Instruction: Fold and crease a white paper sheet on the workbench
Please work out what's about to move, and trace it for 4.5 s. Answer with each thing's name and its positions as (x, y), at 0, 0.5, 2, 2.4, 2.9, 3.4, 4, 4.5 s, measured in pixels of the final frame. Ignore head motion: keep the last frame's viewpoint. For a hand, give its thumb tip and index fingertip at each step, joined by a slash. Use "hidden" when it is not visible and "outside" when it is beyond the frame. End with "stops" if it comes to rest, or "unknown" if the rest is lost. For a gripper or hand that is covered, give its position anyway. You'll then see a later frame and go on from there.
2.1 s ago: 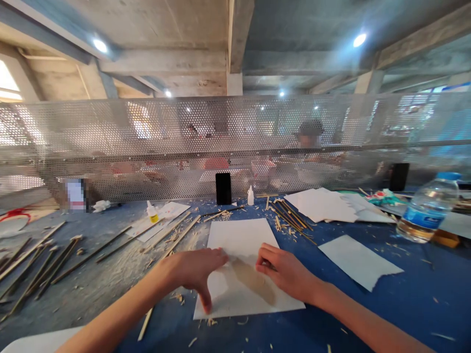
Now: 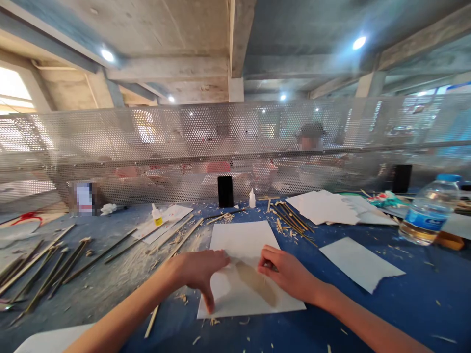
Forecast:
right hand: (262, 269)/(264, 275) (260, 273)/(262, 274) (265, 261)/(268, 264) (267, 258)/(274, 261) (268, 257)/(271, 261) (269, 261)/(271, 263) (267, 266)/(268, 267) (265, 266)/(267, 269)

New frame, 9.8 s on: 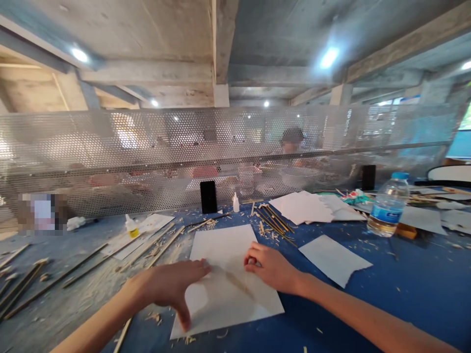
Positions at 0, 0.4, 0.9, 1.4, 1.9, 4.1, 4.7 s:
right hand: (246, 272)/(245, 273) (246, 274)/(244, 275) (246, 275)/(245, 276) (250, 263)/(249, 265) stops

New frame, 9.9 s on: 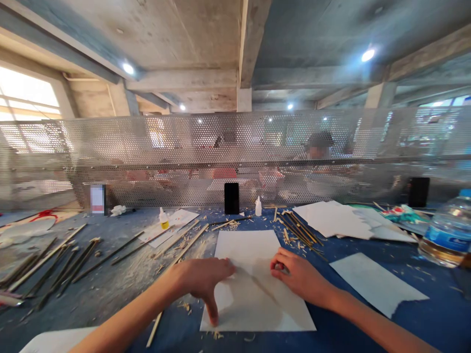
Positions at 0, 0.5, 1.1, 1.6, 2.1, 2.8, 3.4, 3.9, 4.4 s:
right hand: (274, 270)/(274, 274) (274, 273)/(274, 275) (273, 279)/(272, 281) (274, 269)/(274, 274) (273, 277)/(271, 280) (275, 273)/(274, 277) (275, 281)/(273, 283) (275, 274)/(274, 277) (274, 277)/(273, 280)

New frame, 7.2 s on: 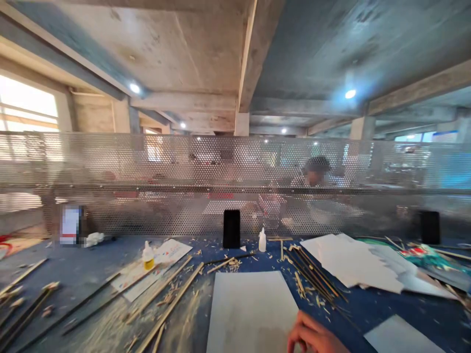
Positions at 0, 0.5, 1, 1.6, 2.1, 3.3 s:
white paper sheet: (252, 322) (252, 322) (252, 322) (252, 322) (258, 339) (251, 334)

